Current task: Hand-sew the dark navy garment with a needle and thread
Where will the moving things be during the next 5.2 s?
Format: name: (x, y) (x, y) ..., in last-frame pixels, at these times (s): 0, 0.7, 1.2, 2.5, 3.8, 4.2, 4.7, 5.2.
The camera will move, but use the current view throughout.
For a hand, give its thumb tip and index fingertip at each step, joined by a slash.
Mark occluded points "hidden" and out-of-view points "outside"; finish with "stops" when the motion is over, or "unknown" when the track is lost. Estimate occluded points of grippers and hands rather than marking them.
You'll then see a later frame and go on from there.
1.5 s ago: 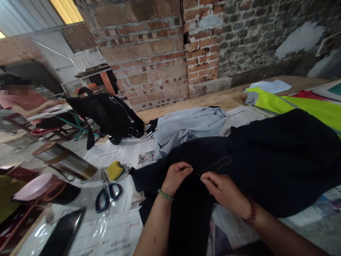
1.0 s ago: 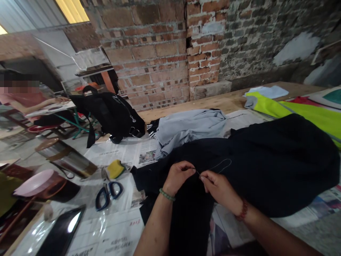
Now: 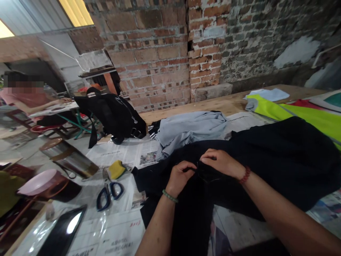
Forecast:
dark navy garment: (248, 165) (245, 165) (246, 162) (240, 166) (243, 165) stops
sewing needle with thread: (199, 163) (201, 160) (217, 146) (246, 131) (200, 163) (201, 165) (201, 168) (203, 170)
left hand: (194, 172)/(197, 170) (197, 169)/(198, 170) (196, 171)/(197, 169) (191, 170)/(193, 167) (195, 171)/(198, 170) (196, 171)/(198, 170) (198, 172)/(201, 171) (200, 172)/(204, 171)
right hand: (204, 160)/(201, 162) (202, 156)/(202, 159) (217, 143)/(217, 142) (248, 134)/(246, 131) (204, 161)/(199, 161) (205, 159)/(202, 156) (203, 161)/(202, 159) (202, 162)/(204, 165)

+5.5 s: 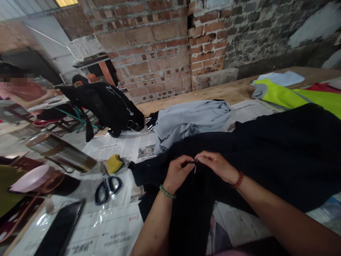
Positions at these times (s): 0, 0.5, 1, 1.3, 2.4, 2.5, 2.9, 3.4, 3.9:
dark navy garment: (246, 161) (246, 161) (246, 160) (248, 162) (238, 166) (238, 166) (239, 165) (240, 165) (244, 161)
sewing needle with thread: (196, 167) (192, 162) (192, 165) (192, 166) (236, 127) (239, 126) (253, 124) (257, 125) (200, 148)
left hand: (194, 165)/(196, 163) (193, 161)/(191, 167) (193, 162)/(191, 167) (193, 161)/(191, 168) (194, 161)/(191, 169) (194, 161)/(191, 169) (194, 161)/(191, 168) (193, 160)/(189, 168) (194, 161)/(194, 165)
right hand: (199, 159)/(196, 160) (204, 163)/(201, 154) (196, 170)/(192, 164) (196, 167)/(194, 168) (239, 128)/(239, 128) (242, 127)/(242, 127) (256, 126)/(255, 124) (261, 126)/(259, 124) (204, 155)/(197, 153)

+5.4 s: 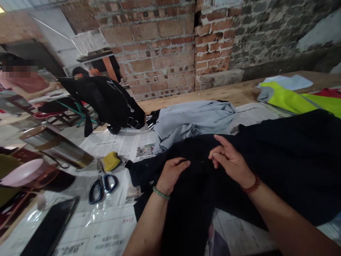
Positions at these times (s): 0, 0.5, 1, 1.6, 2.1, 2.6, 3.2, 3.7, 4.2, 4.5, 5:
dark navy garment: (249, 164) (246, 162) (247, 162) (246, 160) (248, 162) (256, 161) (248, 163) (250, 163) (241, 171) (241, 168) (248, 165)
sewing needle with thread: (212, 157) (202, 166) (199, 164) (202, 165) (202, 162) (201, 162) (201, 163) (212, 152) (236, 131) (252, 127) (274, 124)
left hand: (191, 162)/(191, 163) (194, 163)/(193, 161) (194, 164)/(194, 161) (198, 169)/(204, 167) (197, 169)/(204, 166) (196, 167)/(203, 165) (198, 167)/(203, 164) (200, 170)/(201, 167) (199, 169)/(199, 167) stops
right hand: (216, 155)/(210, 141) (207, 169)/(206, 174) (205, 168)/(204, 173) (209, 161)/(210, 165) (209, 154)/(204, 157) (225, 144)/(223, 136) (203, 161)/(202, 162) (213, 145)/(214, 149) (232, 136)/(232, 134) (254, 129)/(256, 127) (276, 128)/(277, 124)

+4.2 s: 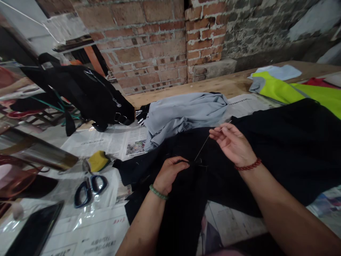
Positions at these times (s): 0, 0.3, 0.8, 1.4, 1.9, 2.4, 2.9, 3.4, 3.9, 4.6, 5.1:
dark navy garment: (232, 165) (232, 162) (238, 158) (234, 161) (240, 157) stops
sewing needle with thread: (227, 124) (243, 119) (265, 116) (226, 127) (190, 158) (190, 161) (192, 162) (196, 149) (195, 153) (187, 159) (188, 162)
left hand: (190, 165)/(190, 164) (190, 166)/(190, 163) (189, 165)/(189, 164) (186, 162)/(186, 159) (187, 163)/(186, 168) (187, 164)/(187, 166) (189, 165)/(190, 165) (187, 161)/(186, 163) (184, 159)/(185, 160) (186, 160)/(185, 161) (188, 160)/(188, 161)
right hand: (223, 130)/(223, 127) (245, 121)/(247, 119) (266, 119)/(267, 116) (231, 128)/(227, 123) (198, 156)/(189, 157) (196, 160)/(188, 161) (197, 161)/(193, 163) (200, 153)/(194, 148) (197, 155)/(196, 148) (194, 164)/(189, 159) (191, 166)/(188, 163)

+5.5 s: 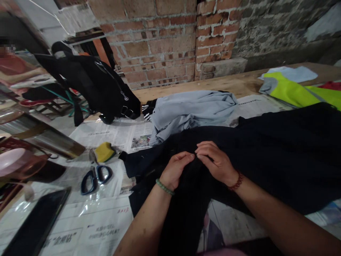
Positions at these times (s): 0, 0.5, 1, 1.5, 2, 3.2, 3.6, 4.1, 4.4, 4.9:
dark navy garment: (247, 157) (247, 155) (234, 164) (239, 160) (244, 159) (244, 157) stops
sewing needle with thread: (196, 154) (213, 141) (243, 123) (260, 119) (283, 117) (189, 161) (190, 158) (195, 157) (197, 154) (198, 153)
left hand: (195, 156)/(195, 158) (196, 156)/(195, 159) (195, 156)/(194, 158) (192, 156)/(192, 157) (189, 159)/(189, 156) (186, 156)/(184, 153) (188, 157)/(187, 154) (193, 159)/(198, 158) (195, 160)/(201, 160) (197, 160)/(198, 155)
right hand: (201, 156)/(197, 157) (219, 138)/(217, 139) (239, 125)/(240, 124) (260, 121)/(261, 120) (274, 121)/(275, 118) (195, 166)/(193, 170) (196, 163)/(195, 167) (200, 157)/(197, 158) (210, 143)/(204, 143) (202, 151)/(201, 152)

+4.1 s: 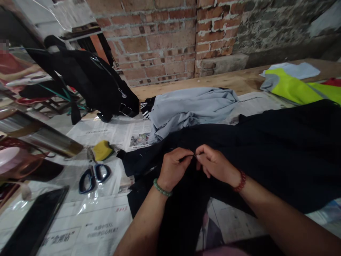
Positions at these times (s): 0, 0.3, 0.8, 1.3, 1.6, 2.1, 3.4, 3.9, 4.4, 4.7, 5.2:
dark navy garment: (246, 155) (249, 154) (247, 155) (248, 155) (247, 155) (235, 165) (244, 157) (244, 156) (248, 153) (251, 152) (252, 150)
sewing needle with thread: (194, 155) (197, 153) (197, 152) (200, 150) (201, 148) (228, 125) (280, 117) (202, 140) (202, 145) (205, 144) (204, 147)
left hand: (192, 157)/(198, 157) (194, 159)/(201, 158) (196, 158)/(198, 154) (197, 157)/(197, 157) (197, 158)/(197, 158) (196, 158)/(195, 157) (191, 155)/(190, 156) (191, 154)/(191, 158) (190, 158)/(189, 158) (191, 159)/(189, 157) (195, 164)/(196, 163)
right hand: (199, 155)/(197, 157) (210, 141)/(203, 141) (201, 150)/(200, 150) (203, 149)/(203, 149) (204, 146)/(205, 147) (233, 125)/(233, 125) (283, 119)/(284, 116) (202, 156)/(199, 148) (208, 147)/(206, 153) (212, 145)/(208, 151) (206, 148)/(202, 148)

